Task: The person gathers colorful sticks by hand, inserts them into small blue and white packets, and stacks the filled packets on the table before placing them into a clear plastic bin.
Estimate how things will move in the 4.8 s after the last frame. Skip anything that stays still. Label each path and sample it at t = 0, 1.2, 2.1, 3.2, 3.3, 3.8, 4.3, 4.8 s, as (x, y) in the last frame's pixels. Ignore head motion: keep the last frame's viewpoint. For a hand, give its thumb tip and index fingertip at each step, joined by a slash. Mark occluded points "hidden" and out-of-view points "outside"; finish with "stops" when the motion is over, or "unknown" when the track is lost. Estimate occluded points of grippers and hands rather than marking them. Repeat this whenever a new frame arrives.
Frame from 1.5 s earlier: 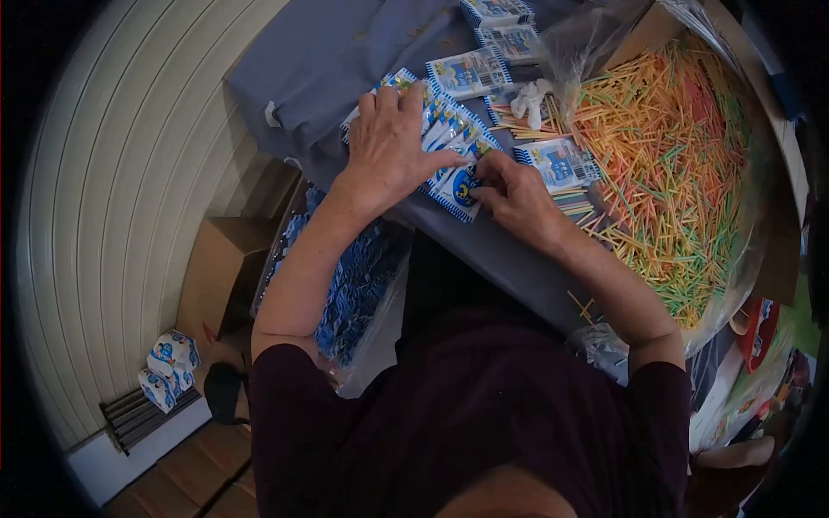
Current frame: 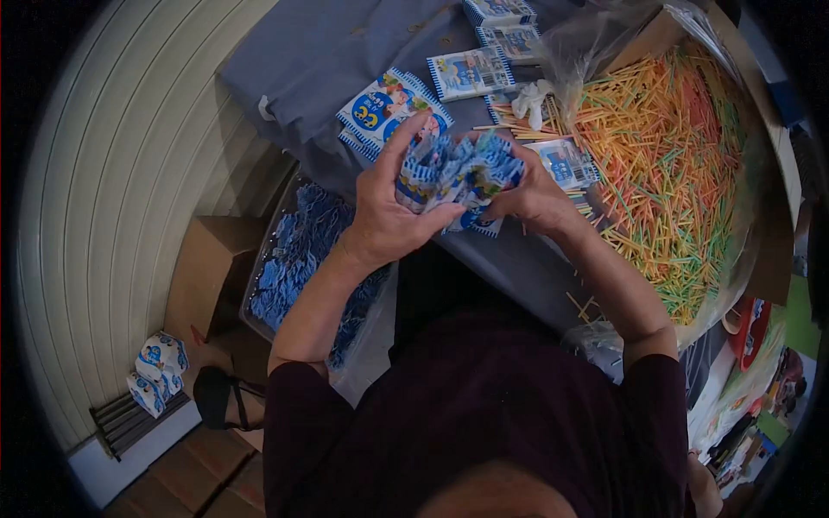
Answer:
stack of blue and white packets: (460, 175) (457, 174) (433, 191) (436, 190) (436, 189) (396, 200) (296, 197) (295, 218)
left hand: (456, 205)/(422, 112) (445, 198)/(449, 140) (299, 203)/(287, 195) (328, 201)/(313, 199) (330, 199)/(313, 197) (337, 203)/(317, 199) (338, 208)/(322, 207) (340, 216)/(318, 202)
right hand: (483, 215)/(468, 131) (502, 187)/(452, 110) (470, 191)/(421, 175) (466, 190)/(419, 164) (461, 190)/(419, 161) (409, 194)/(377, 168) (300, 184)/(287, 186) (301, 204)/(290, 209)

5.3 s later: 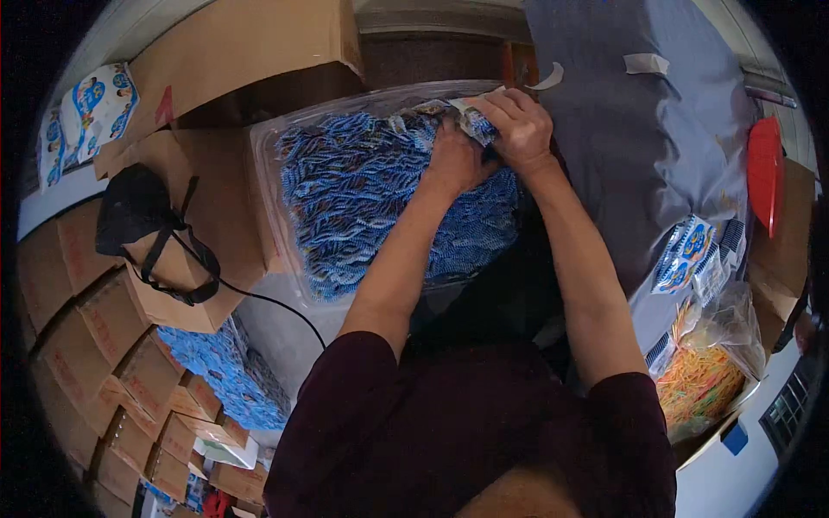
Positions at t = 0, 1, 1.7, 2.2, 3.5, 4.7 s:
stack of blue and white packets: (475, 122) (466, 115) (469, 116) (477, 111) (481, 104) hidden
left hand: (494, 161)/(480, 122) (500, 155)/(482, 124) (458, 133)/(451, 130) (463, 119)/(466, 105) (480, 150)/(491, 130) (696, 272)/(705, 233)
right hand: (492, 119)/(475, 102) (488, 114)/(474, 98) (488, 123)/(475, 107) (486, 125)/(477, 96) (507, 118)/(515, 85) (658, 315)/(655, 317)

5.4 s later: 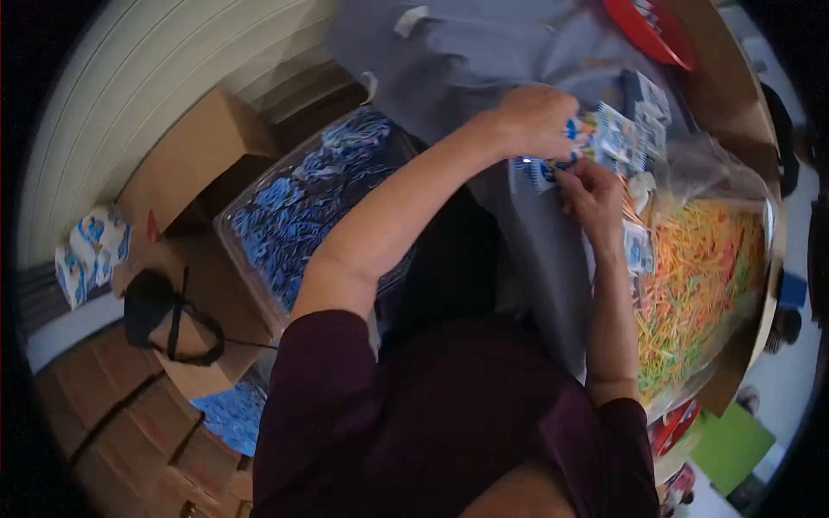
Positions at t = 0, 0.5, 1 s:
stack of blue and white packets: (570, 142) (595, 165) (594, 151)
left hand: (563, 156)/(561, 123) (583, 180)/(599, 121) (577, 172)/(576, 142)
right hand: (559, 174)/(565, 184) (572, 193)/(592, 153) (574, 178)/(587, 110)

